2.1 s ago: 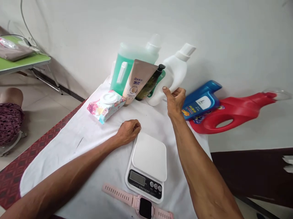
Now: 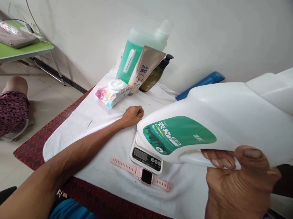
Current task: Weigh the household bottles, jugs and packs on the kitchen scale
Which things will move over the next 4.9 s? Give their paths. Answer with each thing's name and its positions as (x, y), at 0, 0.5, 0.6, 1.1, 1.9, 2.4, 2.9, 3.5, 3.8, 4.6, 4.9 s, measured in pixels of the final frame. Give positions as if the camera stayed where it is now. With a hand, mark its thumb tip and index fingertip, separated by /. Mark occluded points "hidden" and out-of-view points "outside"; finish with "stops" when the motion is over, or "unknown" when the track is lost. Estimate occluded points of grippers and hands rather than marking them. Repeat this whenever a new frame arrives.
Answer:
white detergent jug with green label: (215, 122) (226, 122) (226, 122) (226, 122) (226, 122) (226, 122) (226, 122) (226, 122) (226, 122) (226, 122) (238, 123)
right hand: (223, 137)/(242, 166) (282, 159)/(231, 145) (256, 156)/(218, 147) (193, 147)/(190, 145) (187, 147)/(185, 141) (181, 146)/(185, 139) (178, 145)/(183, 138) (172, 145)/(179, 139) (172, 144)/(180, 138) (261, 167)/(232, 144) (234, 152)/(220, 159)

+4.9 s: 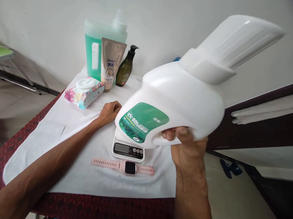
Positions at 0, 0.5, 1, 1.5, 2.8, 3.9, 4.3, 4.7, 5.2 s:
white detergent jug with green label: (181, 100) (215, 103) (206, 100) (192, 88) (199, 89) stops
dark olive pump bottle: (126, 68) (126, 68) (126, 68) (126, 68) hidden (159, 114) stops
right hand: (179, 127)/(177, 135) (227, 116)/(225, 146) (209, 103)/(206, 109) (196, 90)/(200, 96) unknown

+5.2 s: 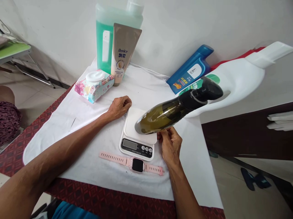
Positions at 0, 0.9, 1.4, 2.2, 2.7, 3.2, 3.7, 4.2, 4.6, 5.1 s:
dark olive pump bottle: (173, 111) (160, 108) (155, 105) (193, 71) (193, 68) (193, 72) stops
colorful wet wipes pack: (94, 85) (94, 85) (94, 85) (94, 85) (94, 85) (94, 85) (99, 82) (124, 97) (152, 114) (153, 122)
left hand: (130, 104)/(130, 106) (164, 133)/(155, 115) (168, 120)/(157, 108) (194, 85)/(189, 74) (192, 84)/(182, 69) (144, 101)/(140, 70) (105, 89)/(88, 68) unknown
right hand: (160, 125)/(160, 132) (167, 125)/(162, 132) (171, 125)/(167, 132) (170, 123)/(166, 131) (169, 124)/(163, 130) (166, 126)/(161, 129) (165, 127)/(161, 129) (166, 126)/(163, 131) (167, 126)/(164, 131) (167, 129)/(164, 126)

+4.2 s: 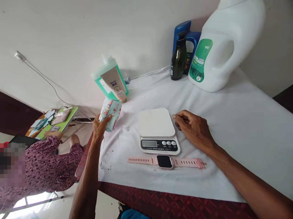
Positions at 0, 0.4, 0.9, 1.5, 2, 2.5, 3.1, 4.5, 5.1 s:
colorful wet wipes pack: (128, 110) (149, 112) (159, 118) (153, 120) (153, 120) (153, 120) (153, 120) (153, 116) (166, 86)
right hand: (173, 116)/(176, 122) (174, 116)/(177, 122) (179, 119)/(176, 117) (180, 117)/(175, 118) (179, 119)/(175, 118) (178, 120)/(174, 119) (178, 119)/(174, 119) (177, 117)/(174, 120) (178, 114)/(177, 120)

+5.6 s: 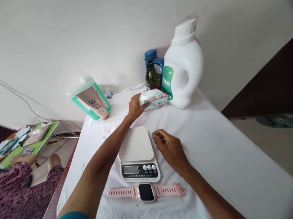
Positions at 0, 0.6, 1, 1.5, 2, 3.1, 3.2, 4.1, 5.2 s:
beige Rejoice tube: (93, 102) (93, 101) (94, 101) (87, 105) (115, 120) (119, 123) stops
left hand: (149, 103)/(144, 95) (102, 103)/(87, 102) (105, 106)/(95, 105) (101, 110)/(93, 109) (129, 134)/(120, 129) (112, 137)/(121, 134) (101, 135)/(116, 132) (108, 134)/(119, 138) (122, 134)/(121, 136)

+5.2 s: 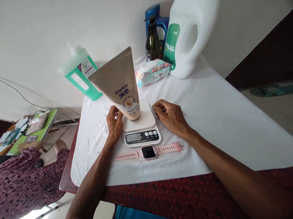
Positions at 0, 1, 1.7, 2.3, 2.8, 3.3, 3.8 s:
beige Rejoice tube: (120, 87) (106, 83) (125, 41) (138, 38) (136, 40) stops
clear jug of green liquid: (82, 73) (82, 73) (82, 73) (82, 73) (82, 73) (82, 73) (86, 79)
left hand: (123, 108)/(122, 110) (125, 96)/(120, 95) (133, 55)/(128, 56) (144, 53)/(140, 53) (110, 69)/(100, 63) (96, 83)/(73, 85) (83, 77)/(81, 91)

